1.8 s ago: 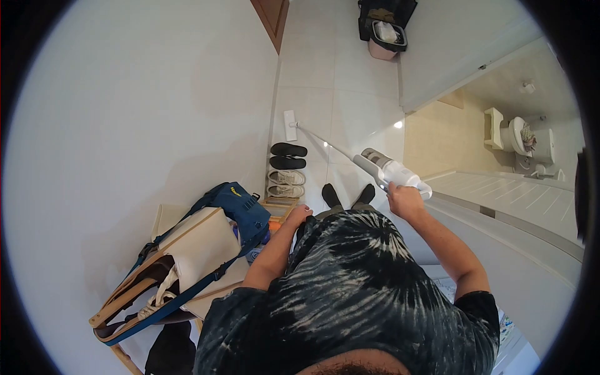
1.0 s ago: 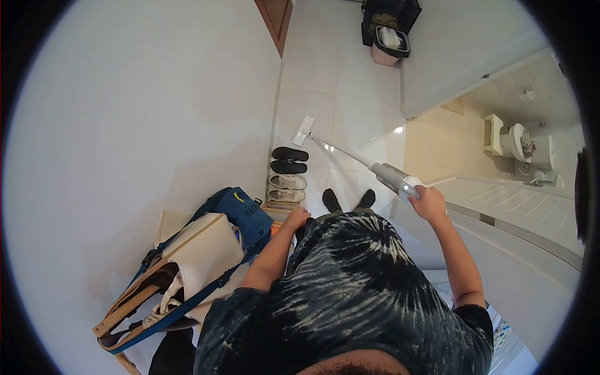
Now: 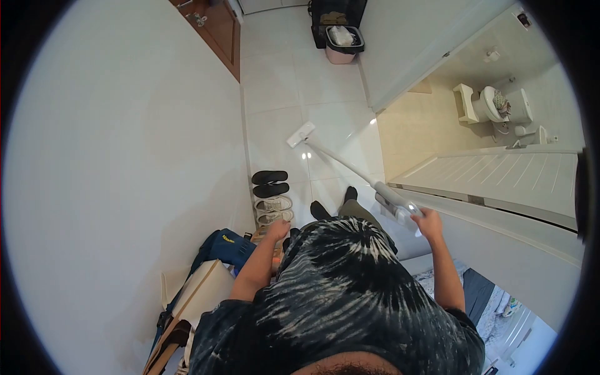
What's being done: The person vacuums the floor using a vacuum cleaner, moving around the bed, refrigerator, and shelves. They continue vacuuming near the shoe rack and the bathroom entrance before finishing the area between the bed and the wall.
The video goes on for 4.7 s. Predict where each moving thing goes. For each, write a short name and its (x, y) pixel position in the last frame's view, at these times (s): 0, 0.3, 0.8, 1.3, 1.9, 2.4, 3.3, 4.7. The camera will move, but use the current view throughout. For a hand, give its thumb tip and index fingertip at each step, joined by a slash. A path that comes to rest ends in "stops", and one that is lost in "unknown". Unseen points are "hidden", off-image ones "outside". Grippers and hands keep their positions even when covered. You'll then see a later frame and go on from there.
white cordless stick vacuum cleaner: (384, 191) (402, 193) (404, 140) (392, 101) (362, 68) (337, 39) (327, 6) outside
left hand: (290, 225)/(286, 225) (289, 208)/(284, 208) (305, 161)/(298, 162) (302, 131)/(296, 133) (269, 91)/(265, 94) (252, 98)/(249, 103) (267, 40)/(262, 46) (262, 22)/(261, 29)
right hand: (413, 218)/(419, 214) (423, 227)/(426, 228) (420, 165)/(423, 168) (405, 121)/(410, 126) (380, 86)/(386, 89) (353, 49)/(360, 54) (337, 12)/(342, 16) outside

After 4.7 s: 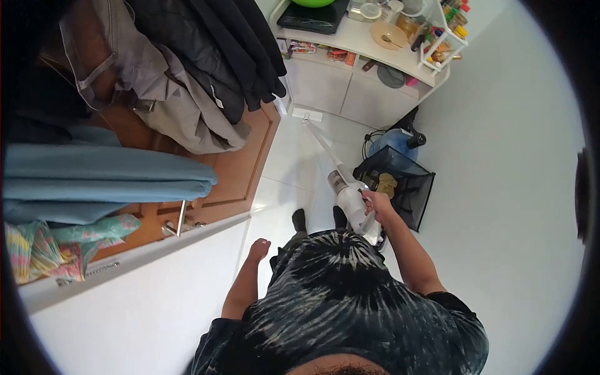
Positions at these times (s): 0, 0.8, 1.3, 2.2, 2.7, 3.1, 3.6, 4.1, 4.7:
white cordless stick vacuum cleaner: (345, 178) (360, 194) (344, 234) (299, 233) (309, 229) (257, 241) (268, 303) (284, 341) (290, 367)
left hand: (270, 241)/(267, 242) (297, 280)/(296, 280) (319, 313)/(320, 312) (328, 309)/(332, 307) (298, 303)/(299, 302) (341, 296)/(345, 293) (352, 299)/(355, 294) (355, 326)/(357, 322) (373, 316)/(375, 309)
right hand: (364, 192)/(366, 198) (383, 208)/(389, 209) (379, 242)/(380, 230) (331, 222)/(327, 210) (343, 214)/(335, 206) (263, 211)/(253, 210) (263, 288)/(258, 282) (280, 334)/(274, 328) (284, 363)/(277, 359)

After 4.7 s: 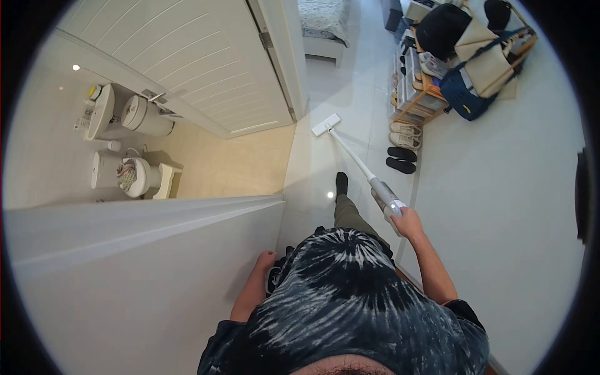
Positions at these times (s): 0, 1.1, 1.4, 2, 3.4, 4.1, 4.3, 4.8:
white cordless stick vacuum cleaner: (381, 188) (351, 109) (337, 120) (319, 151) (362, 109) (370, 132) (387, 133) (406, 134)
left hand: (275, 252)/(274, 254) (316, 229)/(319, 232) (332, 225)/(334, 229) (340, 234)/(341, 238) (329, 229)/(329, 233) (306, 202)/(304, 205) (299, 202)/(297, 205) (297, 164)/(293, 166)
right hand: (393, 217)/(400, 214) (387, 91)/(381, 86) (365, 96)/(358, 92) (343, 126)/(341, 121) (389, 91)/(389, 86) (407, 130)/(408, 128) (426, 137)/(430, 138) (431, 154)/(434, 159)

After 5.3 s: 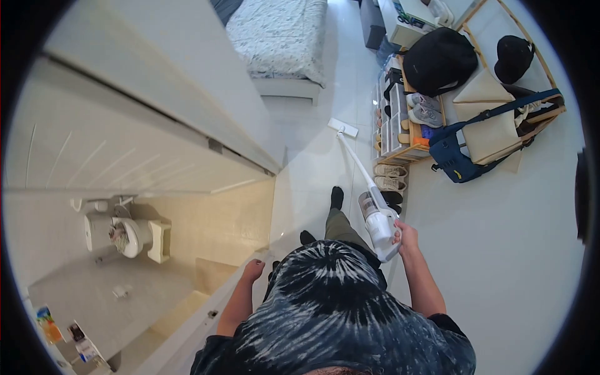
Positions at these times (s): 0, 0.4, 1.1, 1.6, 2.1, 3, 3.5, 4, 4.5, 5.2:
white cordless stick vacuum cleaner: (376, 199) (393, 151) (393, 95) (394, 97) (391, 109) (384, 74) (386, 47) (375, 24) (361, 2) outside
left hand: (264, 263)/(260, 263) (284, 209)/(280, 211) (295, 146)/(289, 153) (314, 88)/(309, 93) (298, 96)/(294, 100) (289, 91)/(284, 96) (316, 61)/(310, 67) (320, 49)/(315, 55) (315, 17)/(311, 21) (309, 7)/(304, 11)
right hand: (398, 221)/(397, 226) (408, 170)/(407, 177) (411, 120)/(415, 117) (416, 118)/(422, 117) (412, 125)/(412, 132) (403, 86)/(401, 94) (399, 57)/(398, 62) (385, 30)/(383, 33) (369, 5)/(369, 8) outside

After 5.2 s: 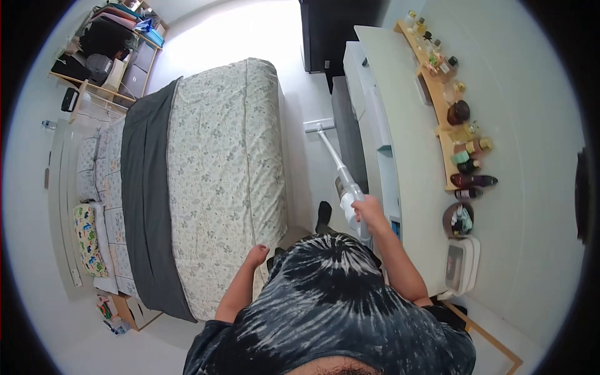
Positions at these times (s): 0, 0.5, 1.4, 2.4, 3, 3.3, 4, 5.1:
white cordless stick vacuum cleaner: (346, 180) (338, 87) outside outside outside outside outside outside
left hand: (268, 249)/(265, 249) (275, 186)/(274, 189) (262, 104)/(260, 110) (269, 56)/(268, 61) (272, 57)/(268, 63) (273, 60)/(270, 65) (276, 59)/(274, 63) (273, 56)/(271, 61)
right hand: (353, 203)/(355, 204) (364, 101)/(365, 104) outside outside outside outside outside outside

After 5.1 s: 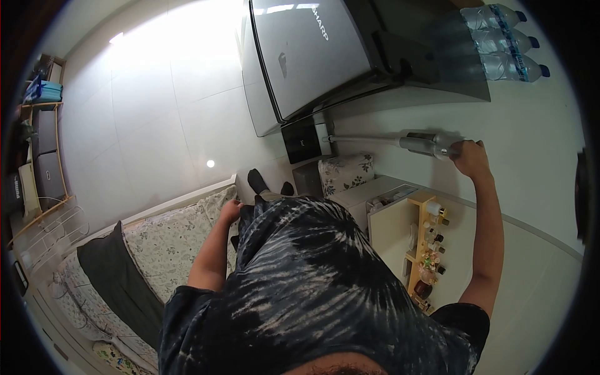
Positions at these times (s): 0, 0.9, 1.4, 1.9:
white cordless stick vacuum cleaner: (412, 142) (416, 143) (411, 148) (411, 155)
right hand: (456, 157)/(455, 150) (462, 157)/(462, 147) (459, 165)/(460, 155) (449, 171)/(451, 163)

